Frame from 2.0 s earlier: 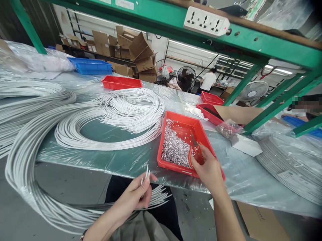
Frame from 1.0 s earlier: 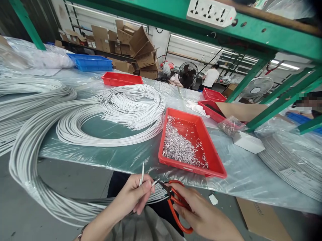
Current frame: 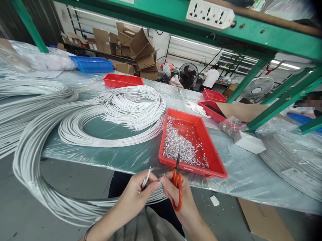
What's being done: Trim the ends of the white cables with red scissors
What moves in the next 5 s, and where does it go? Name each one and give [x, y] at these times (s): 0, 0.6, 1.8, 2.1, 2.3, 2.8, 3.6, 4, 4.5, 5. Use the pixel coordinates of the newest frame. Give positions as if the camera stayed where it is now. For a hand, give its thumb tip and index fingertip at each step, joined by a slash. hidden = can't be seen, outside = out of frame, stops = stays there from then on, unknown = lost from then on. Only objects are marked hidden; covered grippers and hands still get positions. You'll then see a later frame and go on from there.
red-handled scissors: [177, 181] [176, 179] [178, 182] [198, 149] [198, 151] [178, 198] [175, 199] [178, 185] [183, 178] [183, 181]
left hand: [159, 181]/[158, 190] [162, 183]/[156, 195] [162, 190]/[159, 202] [160, 187]/[165, 193] [158, 184]/[167, 193] [159, 182]/[158, 183] [157, 183]/[152, 199] [164, 185]/[162, 201] [165, 184]/[164, 192] [163, 181]/[164, 190]
right hand: [162, 178]/[165, 188] [166, 175]/[164, 185] [164, 177]/[161, 181] [194, 151]/[193, 150] [196, 153]/[195, 146] [182, 221]/[168, 186] [180, 207]/[167, 188] [160, 183]/[169, 192] [170, 175]/[172, 189] [165, 178]/[166, 183]

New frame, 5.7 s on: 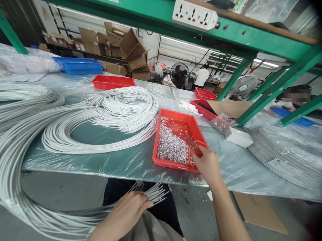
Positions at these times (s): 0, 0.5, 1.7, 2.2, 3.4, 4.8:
red-handled scissors: [195, 149] [165, 200] [161, 203] [172, 195] [163, 183] [199, 151]
bundle of long white cables: [13, 204] [7, 207] [6, 205] [6, 206] [8, 203] [13, 201]
left hand: [151, 200]/[149, 216] [146, 185]/[145, 188] [150, 190]/[144, 194] [145, 188]/[144, 204] [150, 189]/[146, 198] [140, 196]/[144, 193]
right hand: [190, 149]/[194, 156] [168, 224]/[158, 188] [165, 214]/[155, 195] [158, 202]/[155, 196] [151, 186]/[150, 190] [195, 152]/[195, 155]

